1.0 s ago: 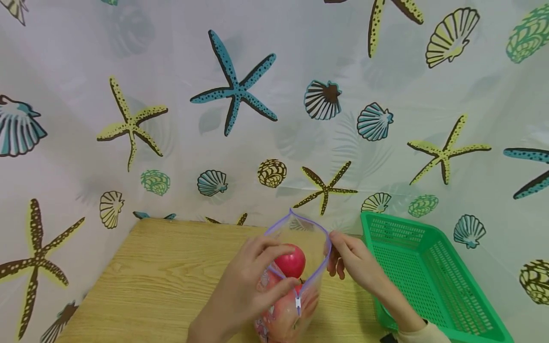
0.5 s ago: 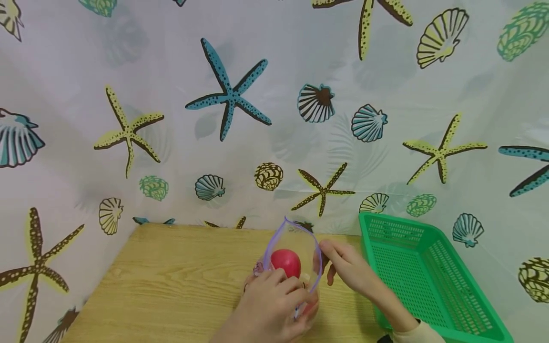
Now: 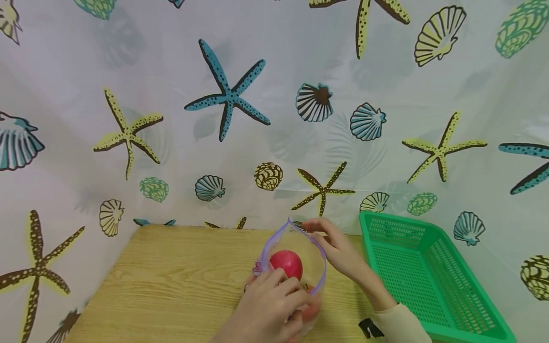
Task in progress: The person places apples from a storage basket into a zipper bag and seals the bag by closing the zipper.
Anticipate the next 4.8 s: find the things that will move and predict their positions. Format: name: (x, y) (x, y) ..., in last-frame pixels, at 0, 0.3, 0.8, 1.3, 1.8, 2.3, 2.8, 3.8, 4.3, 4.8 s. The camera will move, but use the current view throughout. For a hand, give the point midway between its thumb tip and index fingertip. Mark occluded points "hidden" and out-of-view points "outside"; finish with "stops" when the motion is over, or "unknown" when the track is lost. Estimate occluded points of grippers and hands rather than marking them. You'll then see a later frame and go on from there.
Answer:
clear patterned zipper bag with purple zip: (290, 281) (288, 282) (288, 285) (291, 291) (290, 293) (277, 294) stops
deep red apple: (287, 265) (287, 265) (287, 265) (302, 275) (315, 287) (306, 298) (306, 302) stops
left hand: (306, 300) (307, 300) (302, 297) (276, 280) (250, 253) (236, 239) stops
right hand: (307, 226) (296, 218) (288, 227) (313, 230) (341, 243) (341, 261) (341, 260) (340, 254) (279, 247) (246, 240)

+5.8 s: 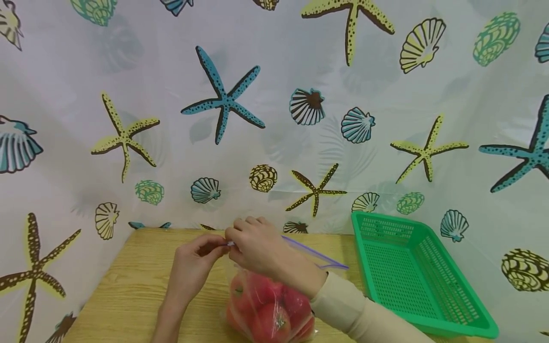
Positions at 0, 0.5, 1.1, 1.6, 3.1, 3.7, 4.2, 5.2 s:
clear patterned zipper bag with purple zip: (274, 293) (274, 294) (272, 291) (270, 288) (267, 323) (272, 332) (270, 332) (263, 308)
deep red apple: (298, 299) (298, 299) (302, 290) (298, 283) hidden hidden hidden hidden
left hand: (232, 241) (231, 242) (224, 239) (219, 237) (268, 294) (271, 315) (276, 313) (273, 266)
right hand: (236, 240) (253, 245) (301, 250) (334, 248) (280, 301) (280, 321) (279, 321) (276, 271)

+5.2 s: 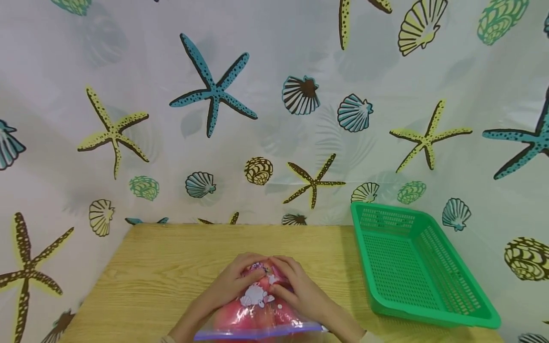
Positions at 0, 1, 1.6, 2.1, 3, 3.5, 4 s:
clear patterned zipper bag with purple zip: (259, 303) (258, 308) (261, 310) (261, 310) (206, 288) (170, 259) hidden
left hand: (269, 260) (267, 264) (270, 298) (268, 306) (218, 270) (185, 246) unknown
right hand: (272, 266) (268, 275) (273, 305) (266, 325) (217, 283) (181, 256) unknown

